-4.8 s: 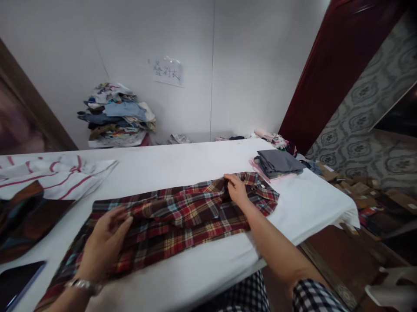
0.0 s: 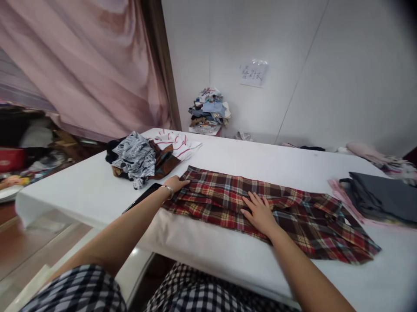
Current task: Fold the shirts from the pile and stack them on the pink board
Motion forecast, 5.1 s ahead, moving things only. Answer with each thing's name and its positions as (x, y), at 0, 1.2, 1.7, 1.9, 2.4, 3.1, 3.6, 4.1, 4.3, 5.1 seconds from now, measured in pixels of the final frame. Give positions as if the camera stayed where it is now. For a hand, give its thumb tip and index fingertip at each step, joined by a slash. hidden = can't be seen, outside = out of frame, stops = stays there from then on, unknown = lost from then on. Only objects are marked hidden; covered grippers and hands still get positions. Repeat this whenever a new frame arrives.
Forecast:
red and brown plaid shirt: (267, 211) (260, 209) (246, 206) (246, 206) (269, 210) (272, 210) (272, 211) (274, 211) (276, 211) (273, 207)
left hand: (189, 182)/(182, 182) (226, 181)/(221, 180) (208, 184)/(202, 184) (214, 178)/(208, 178) (247, 184)/(242, 180) (251, 191)/(243, 184) (256, 195)/(249, 181) (265, 209)/(260, 192) (265, 202)/(260, 190) (288, 182)/(283, 180)
right hand: (242, 209)/(243, 197) (266, 197)/(261, 190) (246, 210)/(242, 200) (252, 202)/(247, 196) (273, 191)/(273, 183) (282, 204)/(284, 193) (285, 208)/(285, 198) (291, 213)/(292, 203) (317, 244)/(319, 235) (296, 225)/(294, 224)

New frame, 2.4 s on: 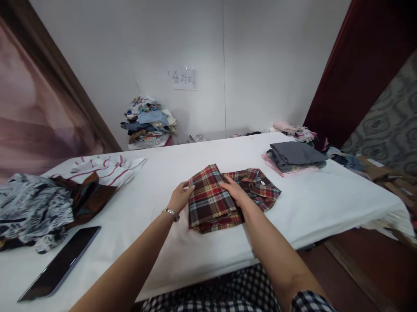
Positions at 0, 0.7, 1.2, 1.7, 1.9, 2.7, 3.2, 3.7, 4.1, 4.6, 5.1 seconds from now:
red and brown plaid shirt: (222, 199) (225, 198) (225, 199) (227, 198) (227, 198) (222, 195) (208, 169) (203, 211) (203, 210) (206, 212) (206, 213)
left hand: (196, 184)/(193, 182) (202, 189)/(196, 186) (206, 191)/(199, 181) (219, 200)/(213, 187) (217, 193)/(213, 185) (229, 169)/(228, 168) (178, 190)/(177, 165) (172, 217)/(179, 201) (181, 206)/(183, 199) (181, 201)/(180, 199) (183, 209)/(184, 209)
right hand: (220, 182)/(220, 174) (231, 189)/(231, 179) (234, 191)/(233, 183) (238, 194)/(238, 185) (257, 209)/(259, 201) (237, 203)/(239, 202) (237, 193)/(233, 187) (238, 211)/(238, 199) (230, 195)/(233, 182) (228, 194)/(234, 184) (228, 196)/(224, 187)

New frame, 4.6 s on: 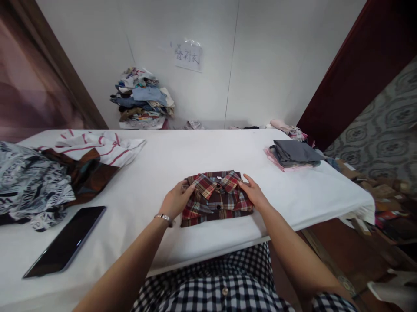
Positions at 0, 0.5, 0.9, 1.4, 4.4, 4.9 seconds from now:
red and brown plaid shirt: (216, 198) (215, 199) (214, 197) (215, 195) (319, 132) (307, 136)
left hand: (194, 186)/(190, 184) (193, 194)/(192, 195) (192, 202)/(183, 192) unknown
right hand: (238, 183)/(241, 174) (235, 185)/(231, 176) (250, 195)/(251, 187) (242, 194)/(248, 182) (314, 147)/(317, 145) (285, 149)/(287, 145)

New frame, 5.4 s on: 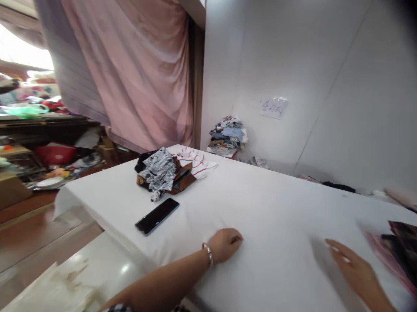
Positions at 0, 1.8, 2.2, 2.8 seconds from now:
brown shirt with circle pattern: (182, 177) (222, 201) (238, 208) (248, 213)
left hand: (239, 243)/(243, 243) (305, 244)/(294, 241) (267, 235)/(271, 223) (220, 201)/(221, 200)

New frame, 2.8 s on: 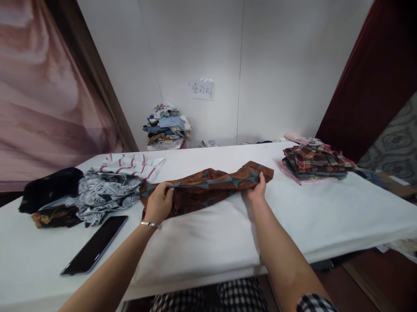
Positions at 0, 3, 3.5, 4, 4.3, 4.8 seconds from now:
brown shirt with circle pattern: (205, 188) (198, 178) (203, 130) (229, 166) (227, 194) (226, 192)

